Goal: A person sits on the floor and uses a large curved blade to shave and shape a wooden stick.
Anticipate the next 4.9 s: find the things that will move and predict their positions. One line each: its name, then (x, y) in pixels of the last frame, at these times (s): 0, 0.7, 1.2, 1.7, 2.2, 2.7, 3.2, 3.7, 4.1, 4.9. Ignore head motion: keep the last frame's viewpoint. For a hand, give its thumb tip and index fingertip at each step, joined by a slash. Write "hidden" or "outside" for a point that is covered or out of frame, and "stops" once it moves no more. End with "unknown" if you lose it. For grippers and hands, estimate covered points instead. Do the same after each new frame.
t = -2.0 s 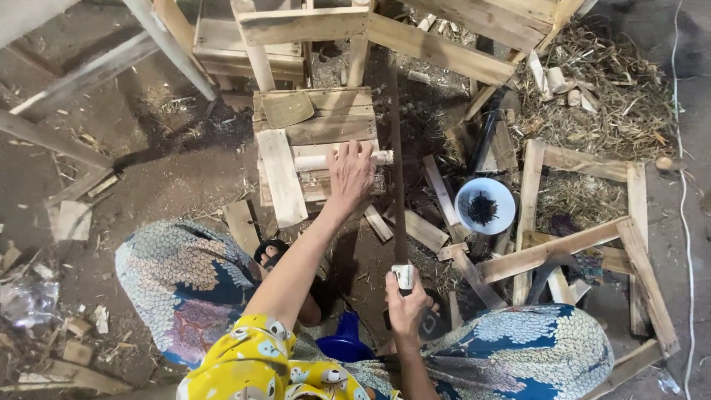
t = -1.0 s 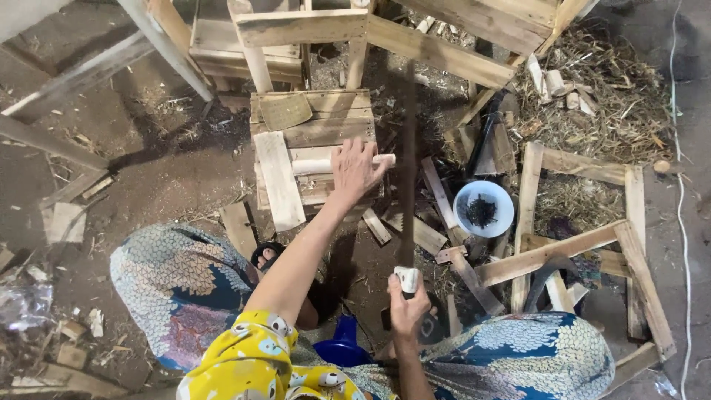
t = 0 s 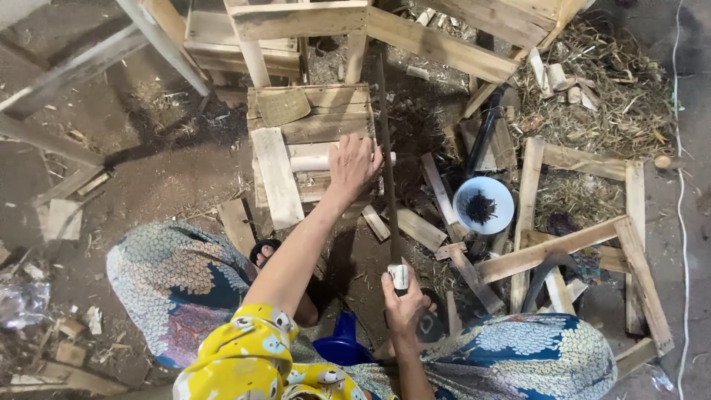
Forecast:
hand saw with white handle: (390, 184) (389, 190) (389, 168) (388, 162) (391, 181) (391, 181) (393, 169) (390, 157) stops
right hand: (385, 278)/(399, 266) (385, 283)/(398, 265) (383, 252)/(395, 247) (382, 246)/(387, 247) (385, 279)/(401, 269) (384, 280)/(398, 265) (380, 257)/(396, 250) (382, 241)/(389, 248) (383, 241)/(387, 248) (380, 242)/(385, 244)

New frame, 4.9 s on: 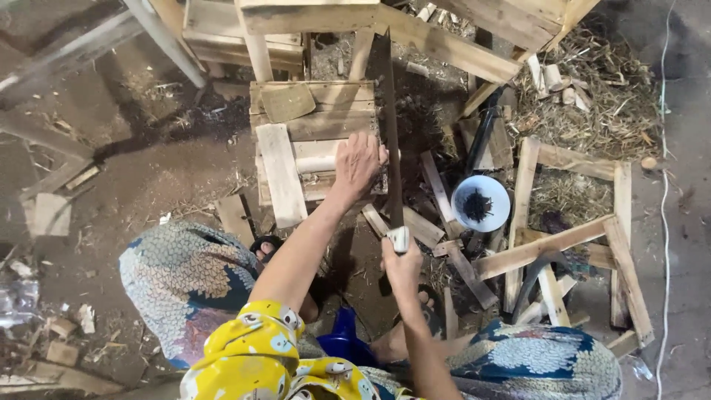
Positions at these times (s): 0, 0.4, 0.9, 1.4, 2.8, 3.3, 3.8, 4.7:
hand saw with white handle: (393, 156) (394, 158) (396, 192) (410, 188) (392, 180) (391, 167) (392, 180) (393, 178)
right hand: (383, 240)/(387, 242) (389, 244)/(393, 242) (391, 286)/(405, 275) (397, 286)/(402, 276) (387, 272)/(400, 256) (388, 255)/(395, 250) (388, 274)/(398, 268) (383, 262)/(400, 254)

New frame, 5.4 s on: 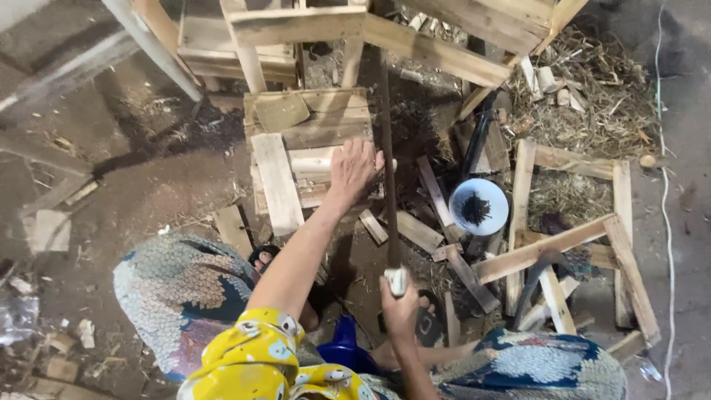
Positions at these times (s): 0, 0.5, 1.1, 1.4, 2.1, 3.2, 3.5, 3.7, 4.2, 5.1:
hand saw with white handle: (390, 187) (391, 193) (392, 162) (392, 175) (391, 195) (391, 154) (391, 170) (389, 177) (388, 190) (389, 193)
right hand: (383, 282)/(394, 271) (386, 288)/(390, 285) (386, 248)/(388, 246) (389, 264)/(395, 258) (379, 292)/(400, 280) (385, 244)/(393, 243) (382, 259)/(400, 252) (375, 268)/(394, 259) (384, 288)/(397, 277) (386, 287)/(400, 279)

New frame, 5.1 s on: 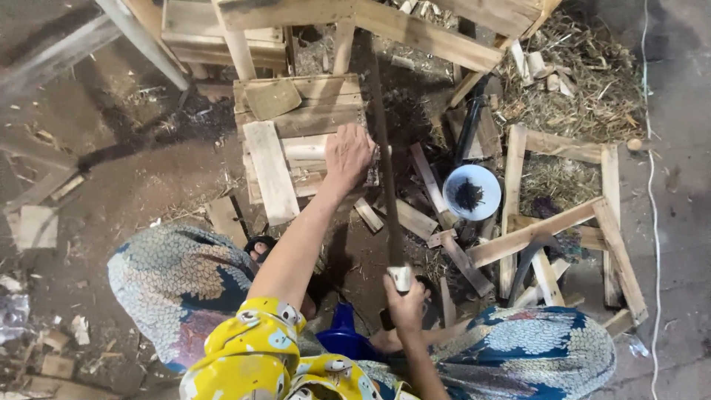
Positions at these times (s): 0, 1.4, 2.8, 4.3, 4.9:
hand saw with white handle: (389, 184) (410, 178) (390, 171) (389, 158) (395, 165)
left hand: (364, 134)/(359, 140) (379, 150)/(370, 152) (378, 150)/(367, 150) (376, 134)/(368, 135) (378, 134)/(369, 136)
right hand: (386, 279)/(400, 271) (401, 277)/(403, 276) (386, 262)/(396, 246) (384, 245)/(398, 235) (386, 263)/(405, 252)

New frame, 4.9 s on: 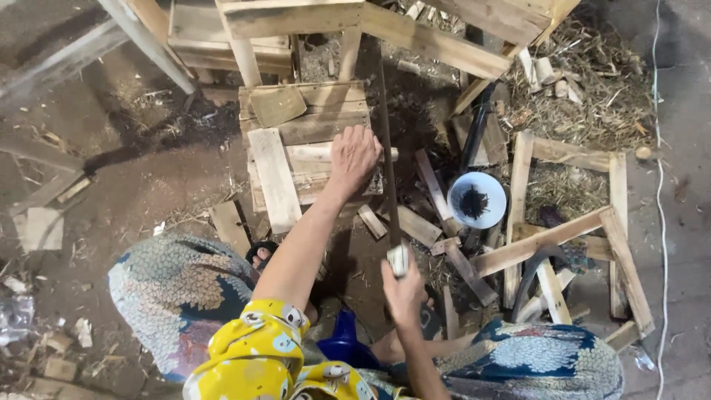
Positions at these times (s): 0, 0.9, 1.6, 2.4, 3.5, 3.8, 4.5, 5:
hand saw with white handle: (390, 171) (386, 174) (385, 161) (387, 200) (386, 188) (381, 164) (382, 200) (387, 200)
left hand: (373, 140)/(364, 142) (368, 138)/(362, 141) (366, 132)/(361, 137) (365, 140)/(359, 137) (362, 136)/(356, 141) (361, 135)/(356, 140) (358, 126)/(351, 137) (363, 151)/(358, 134)
right hand: (382, 269)/(400, 257) (380, 261)/(401, 252) (383, 251)/(393, 238) (387, 296)/(397, 282) (380, 286)/(395, 275) (377, 252)/(391, 244) (385, 299)/(393, 290) (388, 296)/(398, 287)

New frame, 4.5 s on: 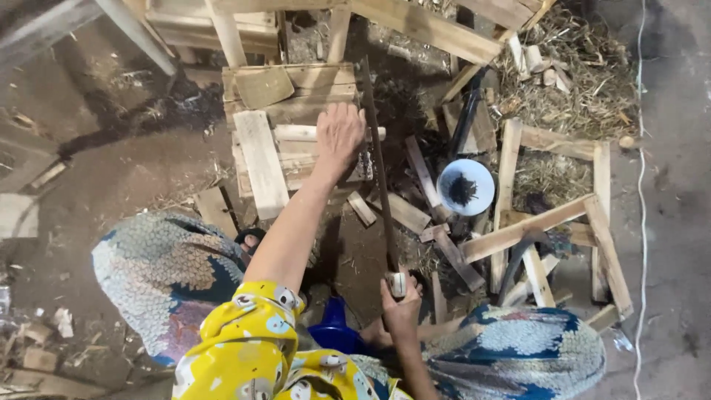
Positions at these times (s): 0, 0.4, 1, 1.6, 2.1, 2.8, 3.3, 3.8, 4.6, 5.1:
hand saw with white handle: (382, 187) (387, 186) (410, 185) (401, 181) (389, 147) (384, 138) (385, 145) (411, 141) (385, 140) (383, 150)
left hand: (359, 110)/(351, 121) (364, 136)/(359, 119) (366, 130)/(367, 120) (374, 125)/(359, 125) (371, 129)/(357, 127) (369, 125)/(357, 126) stops
right hand: (383, 286)/(391, 277) (386, 283)/(396, 275) (396, 282)/(399, 273) (391, 278)/(398, 265) (376, 242)/(391, 234) (380, 228)/(386, 235) (379, 242)/(391, 239) (391, 232)/(395, 241) (382, 232)/(389, 242) (381, 243)/(388, 240)

